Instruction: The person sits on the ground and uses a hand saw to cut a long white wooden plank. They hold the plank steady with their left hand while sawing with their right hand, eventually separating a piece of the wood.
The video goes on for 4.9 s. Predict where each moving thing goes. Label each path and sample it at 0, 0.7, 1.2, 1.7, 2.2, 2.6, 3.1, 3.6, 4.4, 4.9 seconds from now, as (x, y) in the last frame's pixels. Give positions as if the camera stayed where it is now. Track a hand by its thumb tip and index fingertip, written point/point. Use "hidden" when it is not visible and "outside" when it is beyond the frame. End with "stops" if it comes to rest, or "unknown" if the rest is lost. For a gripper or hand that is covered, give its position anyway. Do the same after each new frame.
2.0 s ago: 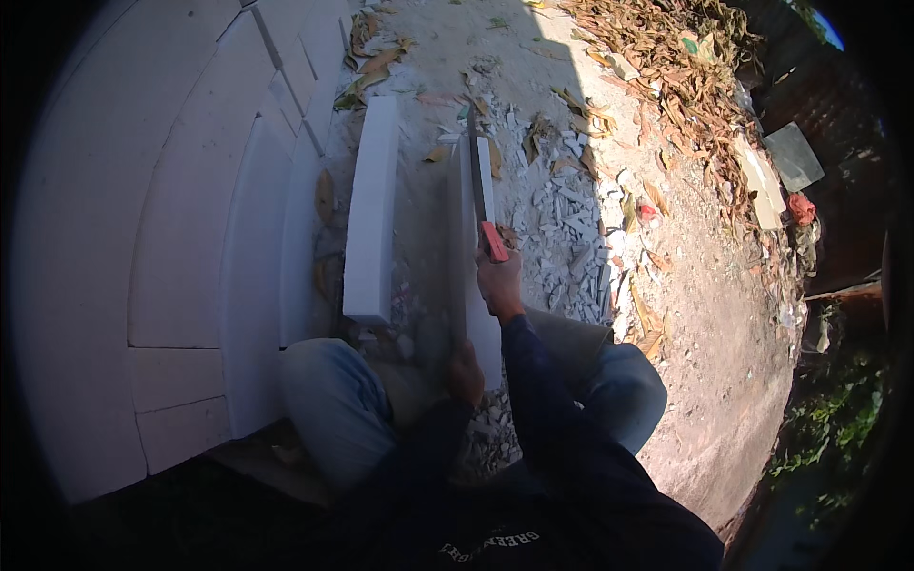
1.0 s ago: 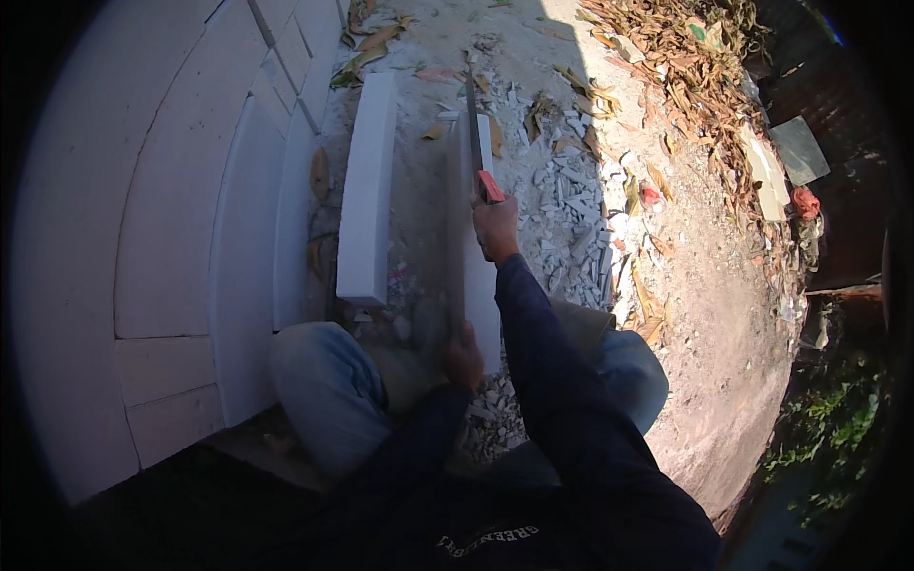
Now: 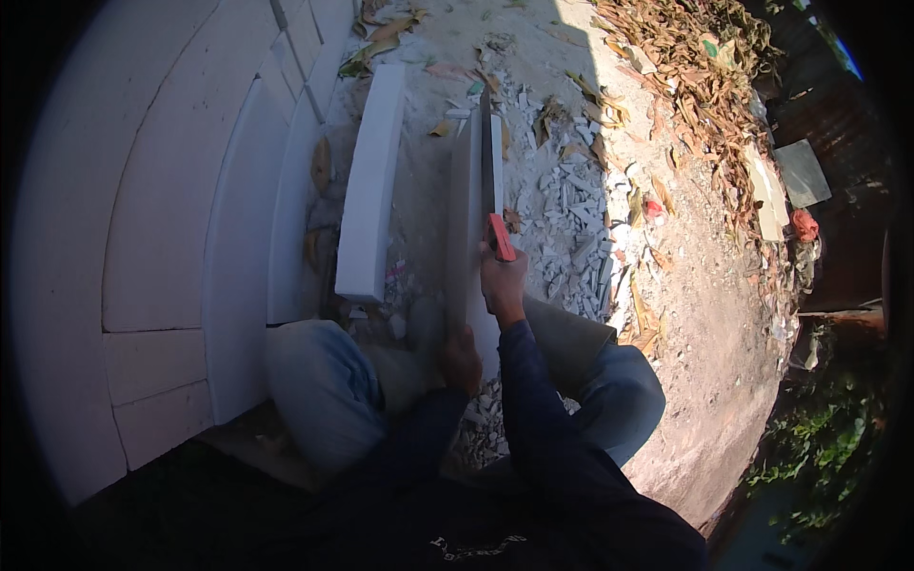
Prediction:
hand saw with red handle: (488, 178) (494, 158) (490, 160) (486, 243) (490, 263) (497, 163) (492, 213) (496, 179) (494, 186) (494, 188)
right hand: (480, 248)/(487, 252) (492, 210)/(495, 221) (486, 230)/(491, 240) (481, 318)/(484, 326) (485, 344)/(487, 353) (496, 219)/(495, 228) (484, 284)/(489, 299) (492, 241)/(496, 250) (491, 245)/(496, 258) (494, 247)/(497, 263)

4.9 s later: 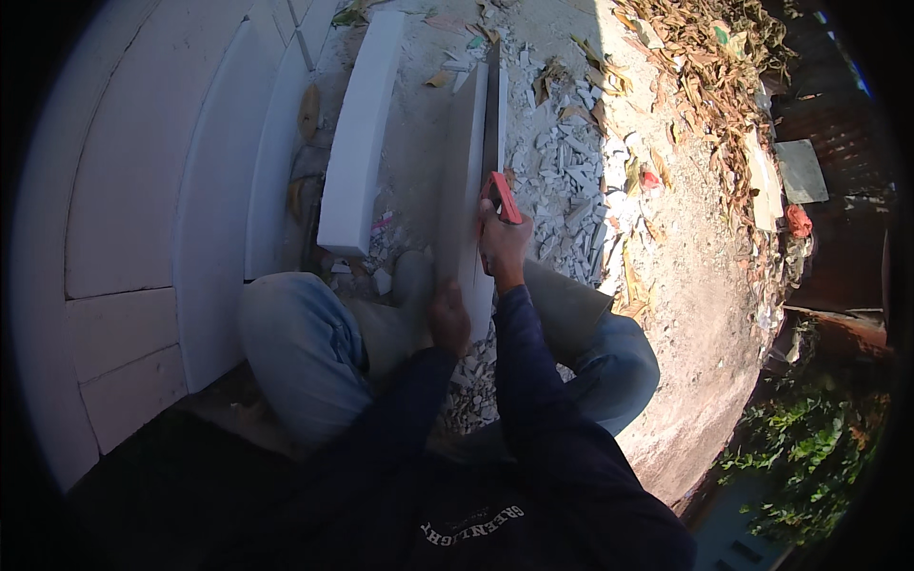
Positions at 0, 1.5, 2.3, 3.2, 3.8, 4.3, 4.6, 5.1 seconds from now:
hand saw with red handle: (491, 140) (497, 176) (495, 168) (500, 168) (508, 98) (498, 131) (490, 124) (511, 105)
right hand: (488, 202)/(490, 219) (478, 248)/(477, 252) (478, 245)/(477, 256) (483, 240)/(482, 247) (496, 149)/(501, 163) (484, 192)/(487, 200) (482, 189)/(484, 199) (496, 160)/(499, 174)

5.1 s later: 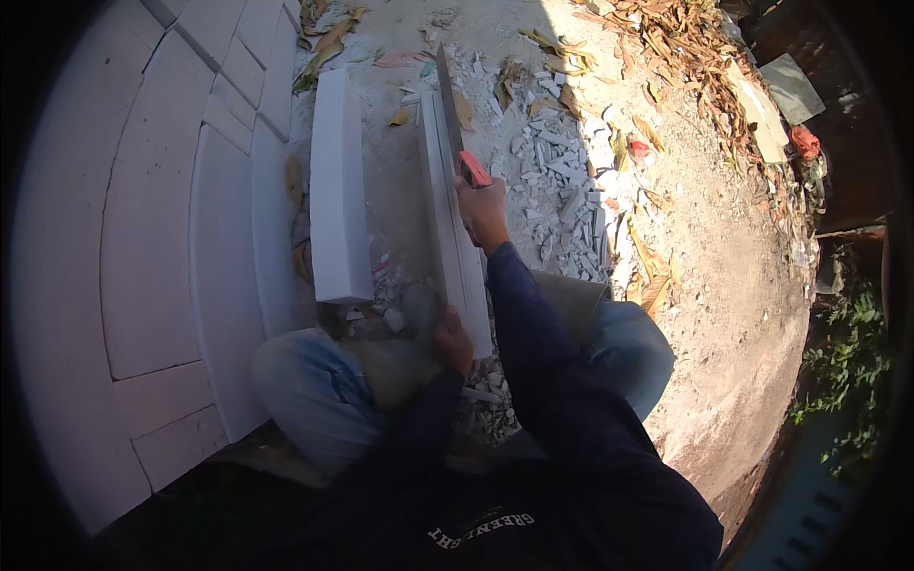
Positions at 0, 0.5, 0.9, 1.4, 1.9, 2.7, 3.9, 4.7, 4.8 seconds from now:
hand saw with red handle: (453, 126) (455, 115) (448, 200) (453, 228) (450, 195) (448, 201) (455, 208) (456, 138) (453, 145)
right hand: (455, 183)/(463, 195) (457, 168)/(465, 182) (459, 265)/(467, 266) (463, 301)/(467, 304) (462, 268)/(468, 274) (462, 269)/(469, 274) (466, 281)/(474, 290) (457, 192)/(468, 201) (458, 203)/(469, 212)

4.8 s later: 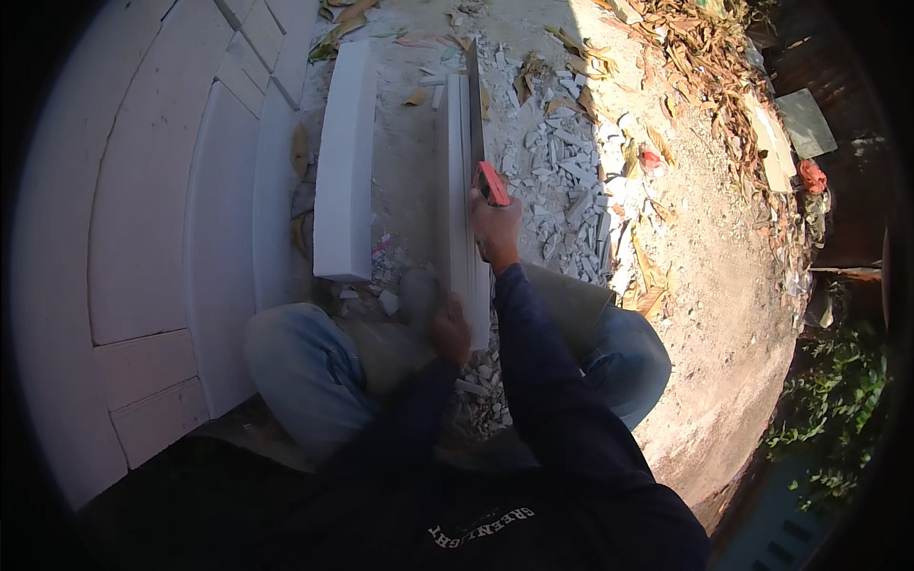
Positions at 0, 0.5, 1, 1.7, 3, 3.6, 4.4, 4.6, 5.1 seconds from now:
hand saw with red handle: (477, 131) (480, 119) (482, 163) (482, 165) (481, 130) (482, 146) (479, 152) (481, 208) (534, 242)
left hand: (456, 298)/(456, 296) (459, 297)/(459, 294) (458, 294)/(458, 292) (454, 293)/(460, 303) (455, 296)/(456, 296) (453, 298)/(456, 300) (453, 292)/(455, 299) (452, 297)/(454, 300) (433, 302)/(450, 309)
right hand: (476, 190)/(485, 201) (480, 169)/(489, 185) (477, 238)/(480, 245) (474, 237)/(480, 250) (481, 183)/(486, 196) (477, 206)/(483, 218) (476, 220)/(480, 232) (478, 292)/(482, 301) (516, 328)/(517, 345)

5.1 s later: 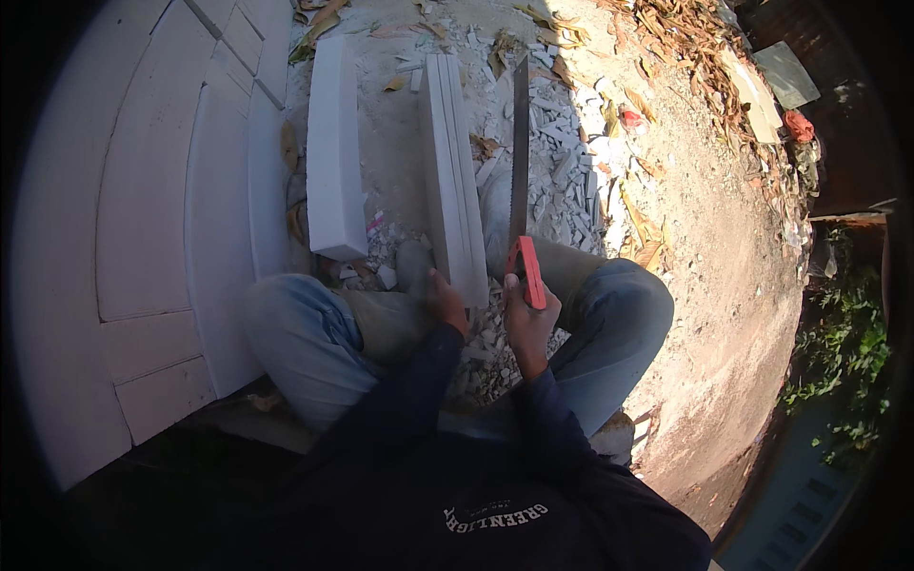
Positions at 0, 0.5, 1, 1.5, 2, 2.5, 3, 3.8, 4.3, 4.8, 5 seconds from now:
hand saw with red handle: (520, 193) (517, 200) (506, 191) (498, 195) (477, 199) (476, 196) (473, 195) (477, 213) (477, 220) (475, 209) (480, 240)
long white block with saw grooves: (453, 176) (454, 177) (454, 136) (456, 131) (463, 134) (458, 135) (458, 135) (458, 139) stops
left hand: (432, 269)/(450, 277) (448, 280)/(465, 270) (438, 224)/(458, 218) (450, 199)/(440, 200) (457, 206)/(448, 211) (453, 207)/(441, 206) (454, 208)/(442, 205) unknown
right hand: (512, 278)/(515, 296) (509, 282)/(513, 287) (501, 279)/(505, 294) (491, 277)/(495, 290) (475, 276)/(480, 276) (474, 274)/(478, 280) (477, 276)/(482, 264) (477, 291)/(483, 301) (476, 302)/(480, 304) (472, 290)/(477, 295) (478, 329)/(485, 312)

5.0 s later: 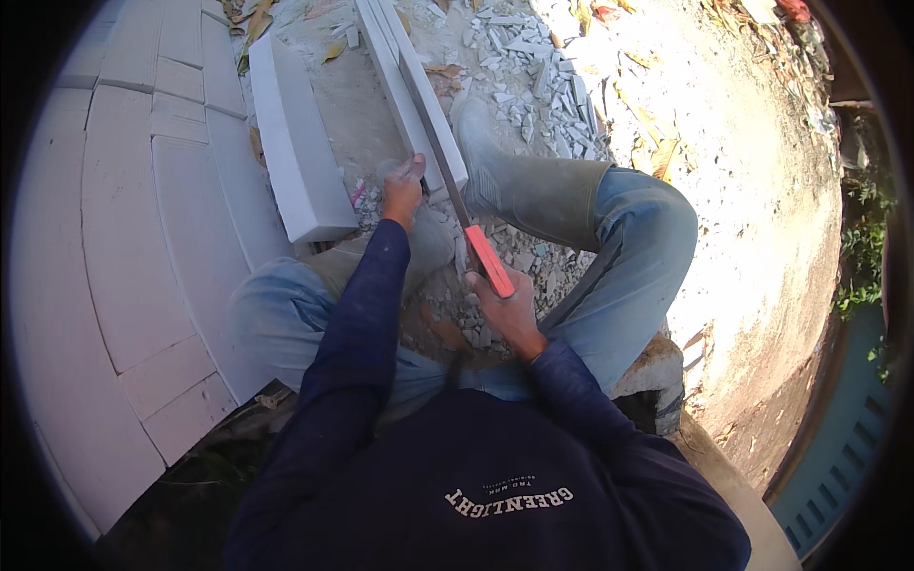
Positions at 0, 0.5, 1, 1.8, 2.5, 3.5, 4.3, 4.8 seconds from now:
hand saw with red handle: (448, 180) (447, 182) (449, 190) (435, 145) (435, 145) (447, 178) (439, 149) (441, 150)
long white block with saw grooves: (413, 89) (411, 90) (410, 92) (411, 89) (409, 82) (410, 89) (419, 109) (415, 101)
left hand: (419, 154)/(415, 155) (420, 153)/(418, 156) (421, 152)/(415, 153) (424, 152)/(418, 156) (418, 167)/(434, 180) (413, 142)/(421, 146) stops
right hand: (470, 277)/(477, 256) (470, 278)/(480, 279) (476, 283)/(486, 288) (455, 228)/(464, 230) (461, 228)/(470, 234) (474, 266)/(480, 272) (464, 236)/(473, 242) (471, 238)/(479, 251)

